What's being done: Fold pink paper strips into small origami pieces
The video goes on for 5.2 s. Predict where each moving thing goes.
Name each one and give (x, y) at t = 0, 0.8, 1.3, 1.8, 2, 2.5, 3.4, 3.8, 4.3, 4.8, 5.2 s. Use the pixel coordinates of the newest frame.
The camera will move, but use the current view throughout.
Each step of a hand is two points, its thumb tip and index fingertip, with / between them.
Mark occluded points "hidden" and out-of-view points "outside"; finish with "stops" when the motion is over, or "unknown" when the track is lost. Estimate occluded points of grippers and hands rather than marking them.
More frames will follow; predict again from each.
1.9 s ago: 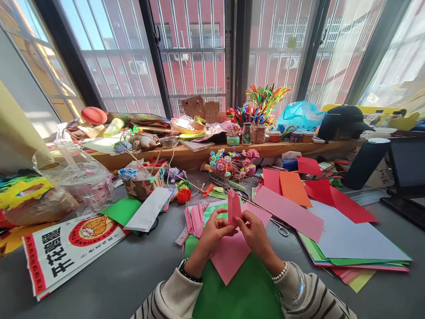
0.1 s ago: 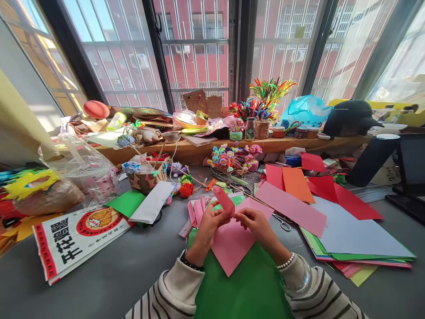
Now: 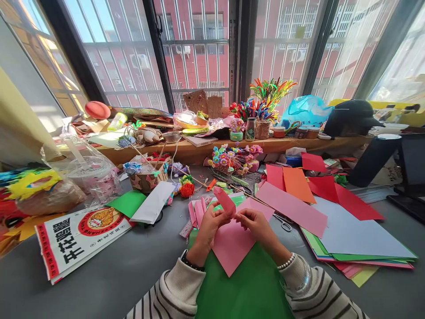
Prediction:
left hand: (231, 211)/(224, 202) (232, 213)/(226, 203) (233, 213)/(224, 202) (231, 212)/(223, 204) (231, 212)/(223, 203) (232, 213)/(222, 203) (239, 219)/(226, 202) (240, 220)/(228, 203) (236, 215)/(227, 205) (235, 212)/(228, 205) (231, 209)/(222, 200)
right hand: (236, 214)/(236, 222) (235, 216)/(236, 222) (236, 214)/(236, 221) (236, 213)/(234, 222) (233, 216)/(233, 222) (233, 219)/(234, 223) (238, 213)/(238, 219) (237, 214)/(237, 221) (246, 204)/(242, 212) (235, 215)/(232, 218) (236, 217)/(233, 219)

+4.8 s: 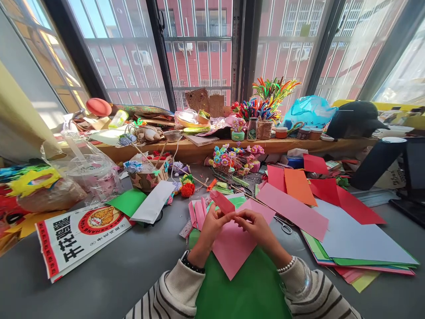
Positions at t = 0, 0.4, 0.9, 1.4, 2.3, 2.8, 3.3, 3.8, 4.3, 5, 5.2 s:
small folded pink paper piece: (223, 203) (225, 205) (225, 205) (226, 207) (228, 211) (229, 210) (228, 208) (227, 209) (228, 209) stops
left hand: (236, 214)/(229, 206) (231, 210)/(223, 201) (233, 212)/(224, 202) (236, 214)/(228, 211) (238, 217)/(232, 211) (232, 211)/(226, 204) (232, 210)/(226, 202) stops
right hand: (236, 217)/(233, 220) (237, 219)/(233, 220) (236, 218)/(237, 223) (239, 215)/(238, 221) (241, 215)/(237, 213) (242, 214)/(235, 209) (242, 217)/(233, 208) (242, 217)/(232, 209) (240, 218)/(231, 212) (239, 215)/(236, 222) (239, 215)/(237, 221)

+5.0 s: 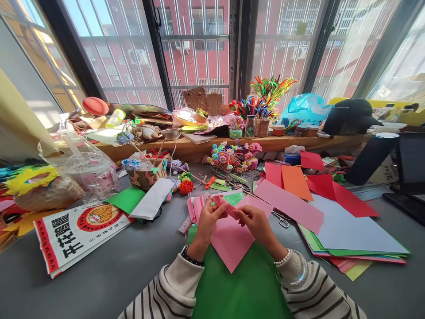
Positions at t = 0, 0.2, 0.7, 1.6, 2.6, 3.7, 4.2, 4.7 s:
small folded pink paper piece: (226, 206) (227, 208) (228, 210) (234, 209) (235, 211) (234, 213) stops
left hand: (227, 204)/(224, 199) (227, 204)/(227, 205) (225, 203)/(225, 203) (229, 210)/(231, 206) (231, 210)/(232, 207) (231, 211)/(233, 209) (231, 211)/(234, 209) (231, 212)/(233, 214)
right hand: (237, 210)/(234, 217) (237, 209)/(234, 216) (238, 209)/(235, 215) (241, 209)/(238, 204) (239, 208)/(236, 208) (240, 210)/(236, 210) (241, 209)/(238, 210) (242, 211)/(238, 213)

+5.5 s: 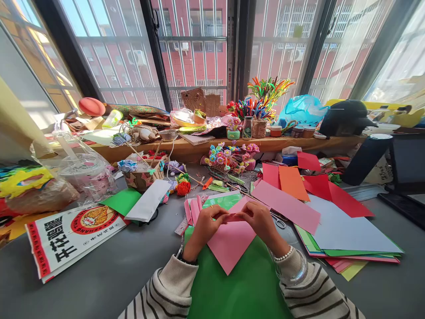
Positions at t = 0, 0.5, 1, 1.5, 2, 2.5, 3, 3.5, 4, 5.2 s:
left hand: (229, 215)/(231, 217) (228, 212)/(229, 215) (228, 212)/(230, 215) (225, 209)/(226, 213) (223, 207)/(226, 213) (230, 215)/(230, 218) stops
right hand: (237, 212)/(243, 218) (241, 205)/(242, 211) (237, 209)/(237, 214) (240, 207)/(239, 212) (239, 208)/(239, 213) (239, 208)/(239, 199) (233, 213)/(230, 218) (232, 214)/(232, 219) (238, 206)/(235, 214) (231, 215)/(231, 224)

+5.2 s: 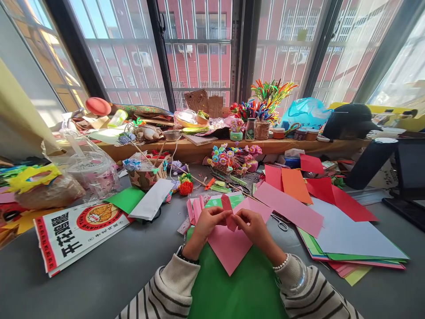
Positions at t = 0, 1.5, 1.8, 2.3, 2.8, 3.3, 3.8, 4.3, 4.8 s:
left hand: (232, 212)/(231, 216) (228, 208)/(231, 209) (225, 207)/(225, 204) (225, 208)/(228, 207) (229, 214)/(229, 209) (228, 213)/(230, 212) (228, 210)/(228, 209) (224, 205)/(220, 201) (226, 207)/(219, 194)
right hand: (233, 215)/(234, 224) (237, 211)/(236, 210) (239, 210)/(237, 208) (240, 210)/(236, 208) (243, 208)/(239, 207) (244, 207)/(240, 208) (241, 210)/(239, 207) (243, 207)/(240, 208) (240, 209)/(238, 209)

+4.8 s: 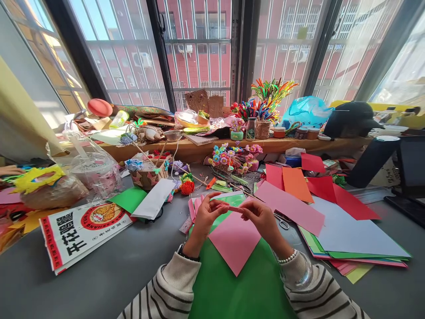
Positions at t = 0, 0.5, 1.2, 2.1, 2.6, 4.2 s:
small folded pink paper piece: (232, 208) (227, 210) (226, 212) (216, 201) (187, 195) (190, 209)
wide pink paper sheet: (239, 236) (239, 236) (239, 236) (239, 236) (241, 233) (258, 176)
left hand: (228, 206)/(221, 193) (223, 203)/(215, 192) (228, 206)/(219, 196) (218, 200)/(207, 190) (189, 191)/(175, 186) unknown
right hand: (242, 209)/(240, 208) (233, 218)/(232, 222) (231, 220)/(232, 226) (238, 212)/(238, 219) (276, 193)/(269, 193) (279, 191)/(285, 195)

